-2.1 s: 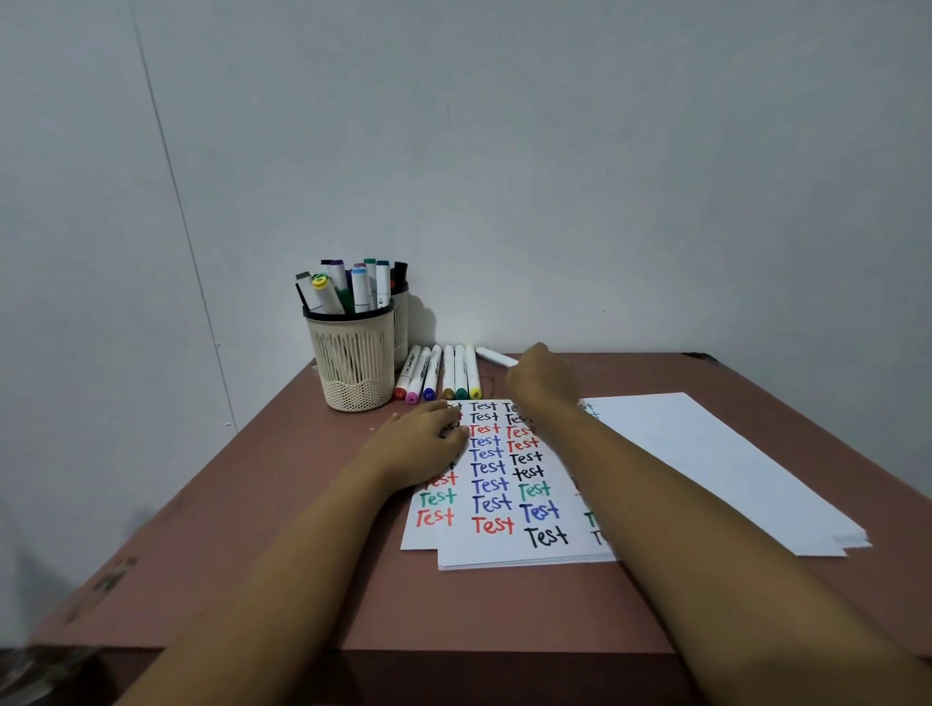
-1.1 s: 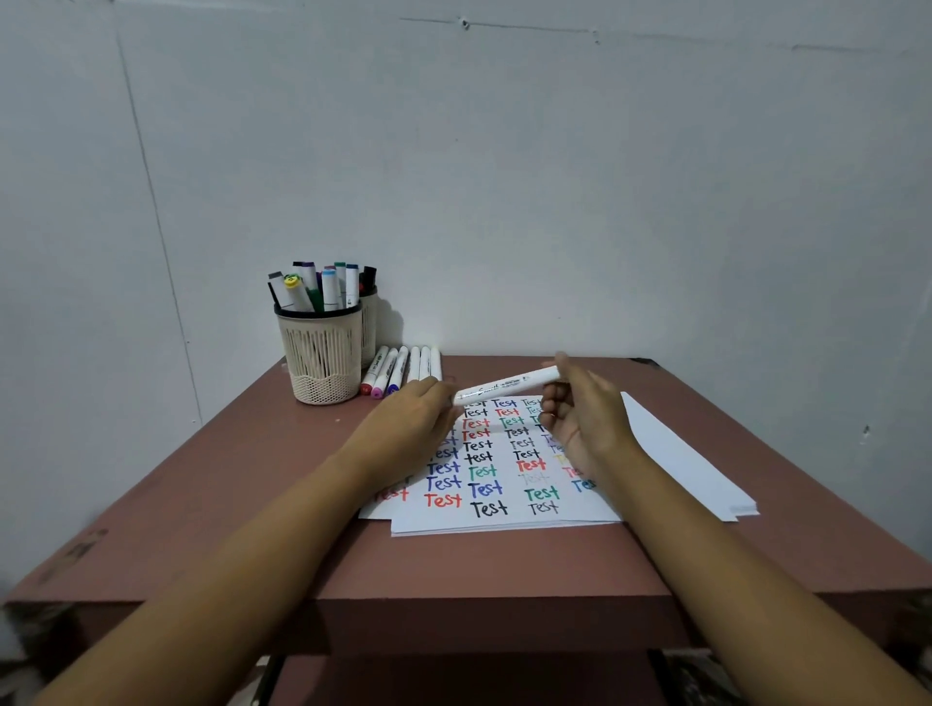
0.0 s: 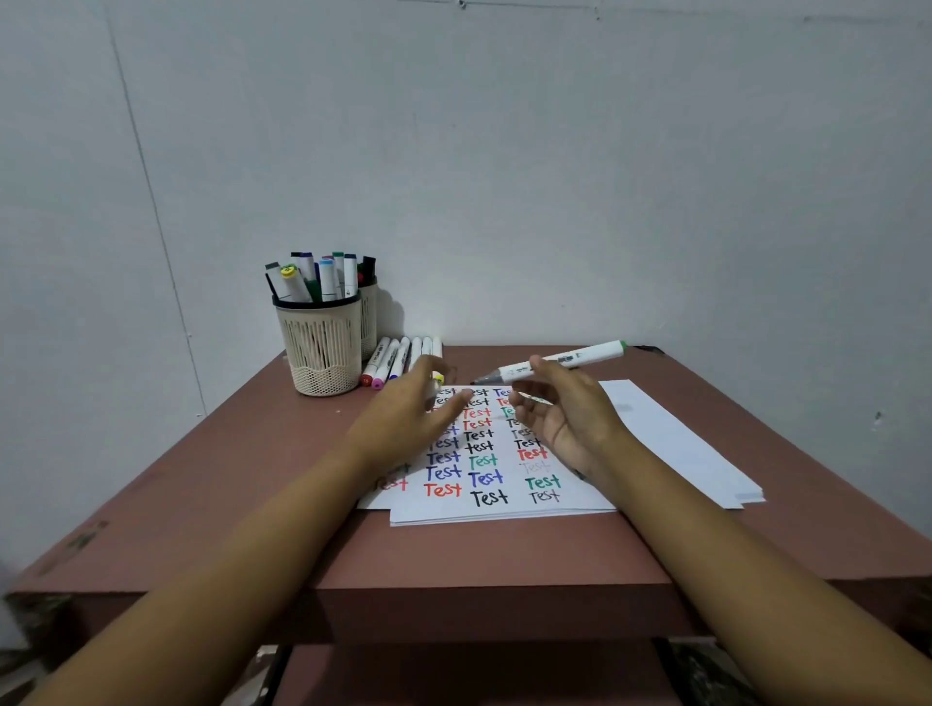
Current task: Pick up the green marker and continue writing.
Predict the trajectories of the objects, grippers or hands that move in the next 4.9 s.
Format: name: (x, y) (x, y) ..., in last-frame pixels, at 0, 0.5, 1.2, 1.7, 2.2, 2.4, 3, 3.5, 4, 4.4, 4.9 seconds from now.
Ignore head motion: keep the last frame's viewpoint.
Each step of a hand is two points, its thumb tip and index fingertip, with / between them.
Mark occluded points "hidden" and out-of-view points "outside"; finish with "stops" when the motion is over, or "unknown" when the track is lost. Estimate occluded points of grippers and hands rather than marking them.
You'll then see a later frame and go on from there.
white marker with green ends: (556, 361) (657, 374) (645, 397) (645, 397) (655, 396) (651, 396) (656, 395) (663, 395) (660, 392) (668, 392) (650, 337)
white cap of green marker: hidden hidden (418, 406) (419, 407) (419, 407) (419, 407) (419, 408) (419, 408) (419, 408) (420, 408) (439, 396)
left hand: (470, 387)/(455, 371) (423, 393)/(420, 366) (427, 404)/(425, 392) (429, 403)/(427, 392) (430, 406)/(428, 395) (427, 407)/(427, 399) (428, 406)/(429, 399) (427, 407)/(428, 398) (429, 407)/(428, 397) (428, 407)/(428, 397) (448, 394)/(450, 372)
right hand: (524, 360)/(522, 369) (569, 367)/(597, 397) (588, 432)/(601, 444) (589, 430)/(604, 443) (600, 425)/(616, 443) (599, 425)/(613, 442) (606, 425)/(617, 442) (612, 421)/(620, 440) (615, 419)/(624, 436) (618, 415)/(626, 432) (579, 326)/(591, 368)

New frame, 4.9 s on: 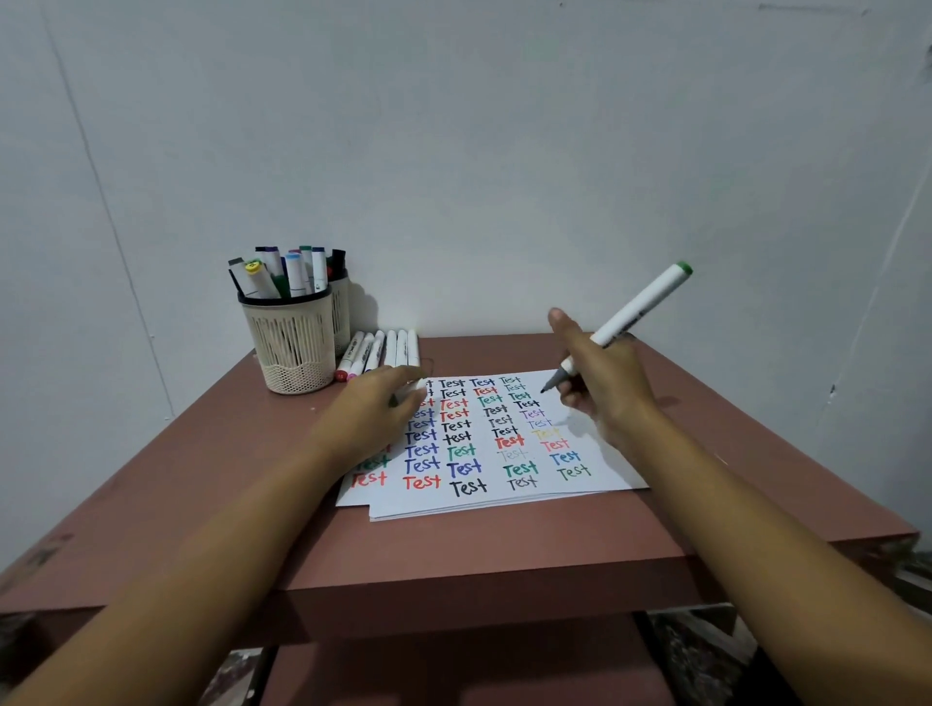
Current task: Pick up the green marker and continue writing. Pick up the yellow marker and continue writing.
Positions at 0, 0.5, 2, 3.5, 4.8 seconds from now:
white marker with green ends: (619, 323) (533, 335) (495, 348) (300, 261) (315, 275)
white cap of green marker: (415, 389) (424, 384) (430, 370) hidden hidden
left hand: (424, 386)/(425, 364) (435, 384)/(433, 371) (445, 371)/(443, 368) (304, 241)/(294, 229) (396, 390)/(394, 381)
right hand: (551, 314)/(563, 355) (485, 347)/(481, 356) (461, 340)/(461, 357) (473, 393)/(472, 384) (412, 364)/(424, 362)

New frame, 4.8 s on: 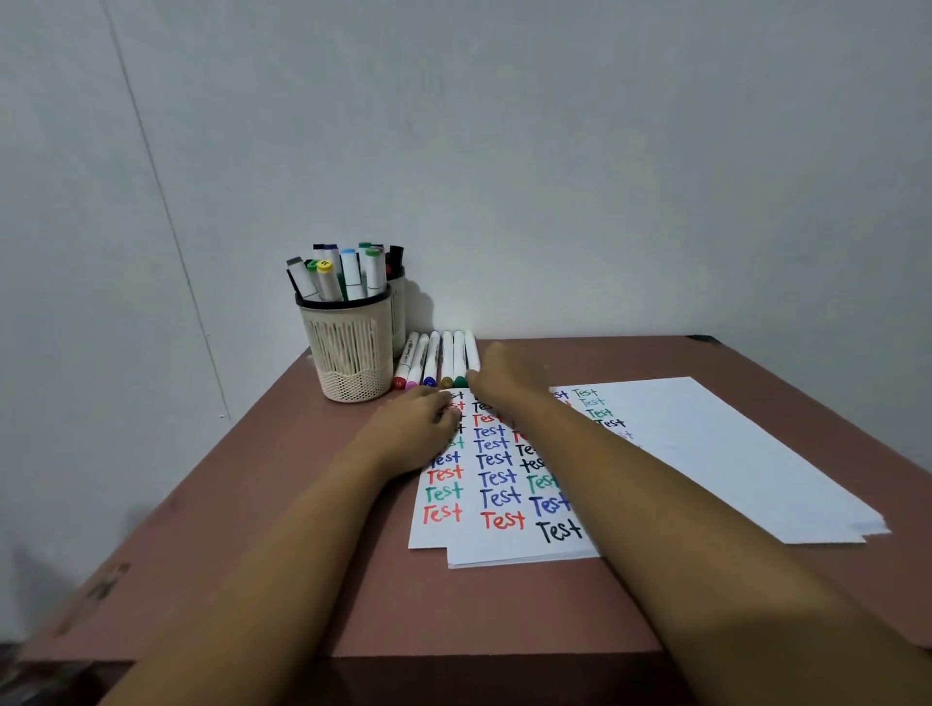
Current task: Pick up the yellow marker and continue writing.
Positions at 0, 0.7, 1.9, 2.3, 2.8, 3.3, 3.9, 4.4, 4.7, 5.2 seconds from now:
white marker with yellow ends: (472, 354) (536, 349) (570, 396) (566, 364) (579, 364) (707, 312) (667, 336) (662, 338) (670, 338) (676, 336)
left hand: (460, 403)/(455, 390) (460, 379)/(459, 352) (498, 371)/(505, 326) (502, 382)/(493, 384) (528, 392)/(500, 372) (474, 376)/(479, 361) (484, 388)/(482, 387) stops
right hand: (474, 372)/(486, 369) (580, 336)/(570, 354) (535, 360)/(536, 396) (533, 381)/(521, 380) (537, 361)/(525, 365) (629, 334)/(641, 329) (614, 365)/(623, 363) (607, 365)/(620, 367) (616, 364)/(625, 365) (623, 366)/(627, 366)

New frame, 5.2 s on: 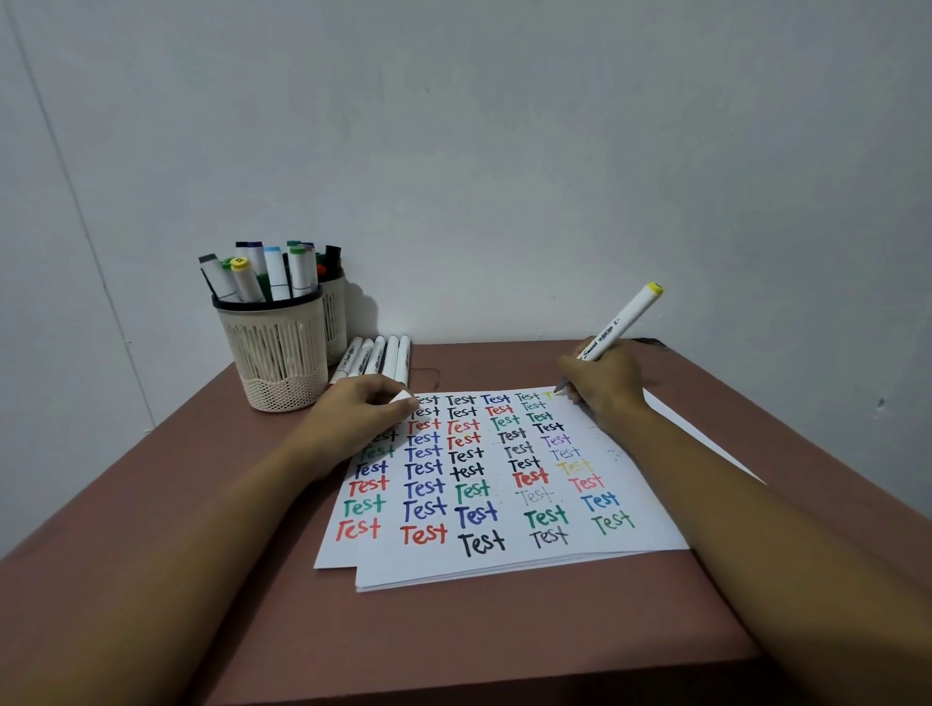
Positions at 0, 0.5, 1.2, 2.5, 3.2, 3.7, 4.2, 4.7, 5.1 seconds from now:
white marker with yellow ends: (610, 336) (603, 334) (607, 332) (626, 330) (541, 335) (509, 354) (503, 354) (481, 344) (371, 322)
white cap of yellow marker: (400, 397) (401, 397) (402, 397) (401, 395) (429, 392) (436, 390) (430, 384) hidden hidden
left hand: (418, 396)/(420, 396) (418, 398)/(419, 397) (420, 396)/(420, 397) (413, 390)/(419, 402) (438, 392)/(447, 367) (446, 390)/(454, 381) (448, 378)/(461, 378) (420, 355)/(425, 356) (313, 275)/(306, 268)
right hand: (566, 369)/(569, 369) (561, 369)/(568, 368) (565, 365)/(572, 364) (570, 350)/(584, 353) (483, 359)/(483, 364) (461, 369)/(457, 372) (462, 362)/(460, 371) (483, 324)/(485, 347) (509, 384)/(505, 400)

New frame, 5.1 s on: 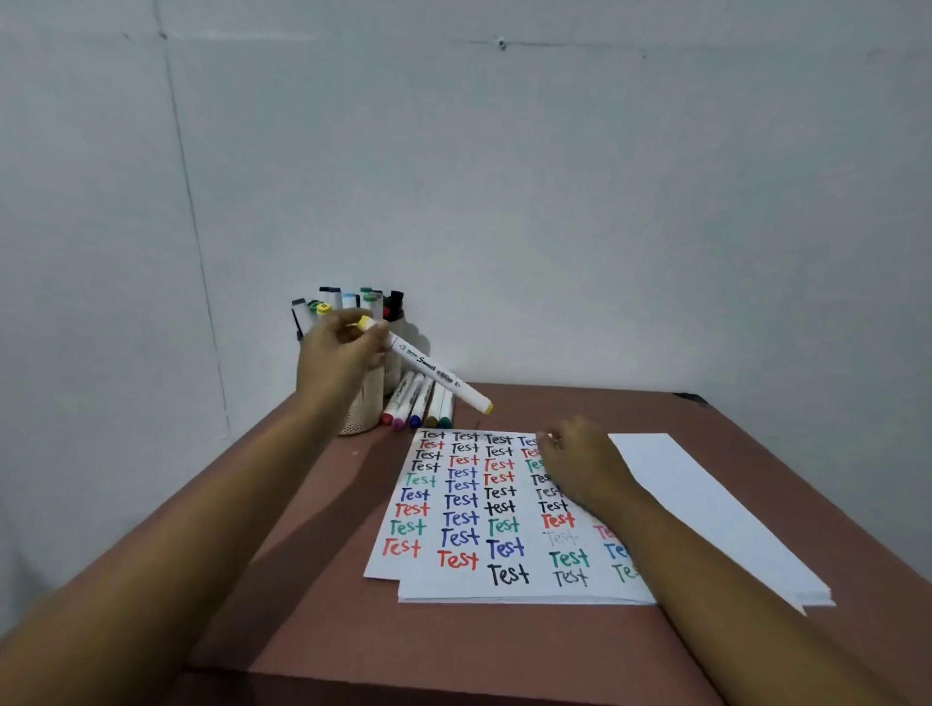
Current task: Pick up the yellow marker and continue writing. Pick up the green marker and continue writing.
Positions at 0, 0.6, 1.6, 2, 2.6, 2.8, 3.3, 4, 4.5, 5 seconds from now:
white marker with yellow ends: (425, 364) (330, 253) (341, 316) stops
white marker with dark teal-green ends: (446, 405) (446, 405) (446, 405) (446, 405) (427, 389) (433, 391) (487, 402) (503, 417) (522, 420) (623, 397)
left hand: (381, 321)/(375, 314) (329, 197)/(328, 178) (392, 345)/(389, 326) (440, 440)/(439, 430) (441, 442)/(438, 435) (441, 441)/(438, 436) (444, 421)/(441, 385) (478, 432)/(479, 417) (485, 435)/(477, 423) (445, 413)/(460, 414)
right hand: (544, 427)/(540, 442) (532, 434)/(531, 433) (531, 437)/(529, 437) (527, 436)/(534, 441) (440, 413)/(448, 406) (443, 407)/(459, 413) (553, 386)/(543, 404) (539, 376)/(525, 409) (510, 405)/(505, 415) (610, 377)/(615, 381)

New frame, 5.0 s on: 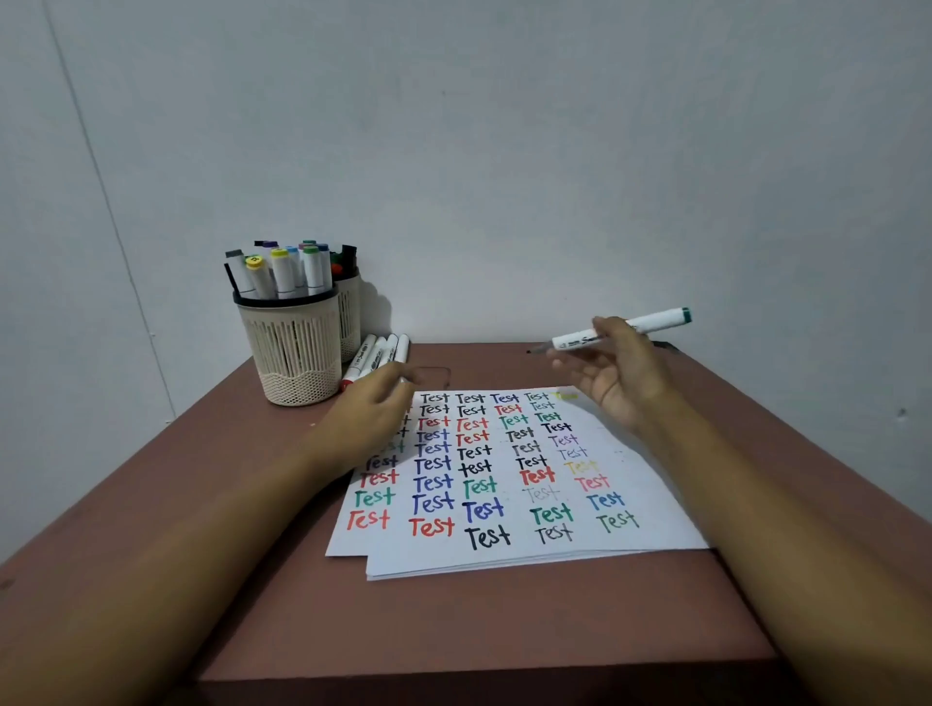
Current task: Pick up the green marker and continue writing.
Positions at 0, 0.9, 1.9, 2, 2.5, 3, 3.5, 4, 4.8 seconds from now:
white marker with dark teal-green ends: (612, 332) (619, 350) (624, 345) (624, 346) (627, 343) (630, 344) (633, 342) (642, 336) (541, 347)
white cap of teal-green marker: hidden (404, 392) (405, 394) (404, 393) (405, 392) (405, 393) (405, 393) (406, 388) (446, 389)
left hand: (410, 374)/(428, 375) (419, 395)/(413, 383) (420, 396)/(415, 385) (420, 396)/(414, 384) (420, 398)/(415, 386) (419, 398)/(415, 385) (420, 398)/(415, 387) (420, 390)/(417, 380) (458, 394)/(463, 375)
right hand: (585, 325)/(591, 329) (569, 376)/(582, 378) (580, 383)/(587, 381) (581, 381)/(587, 380) (583, 378)/(589, 375) (585, 379)/(591, 377) (591, 375)/(600, 374) (593, 363)/(600, 364) (486, 360)/(485, 371)

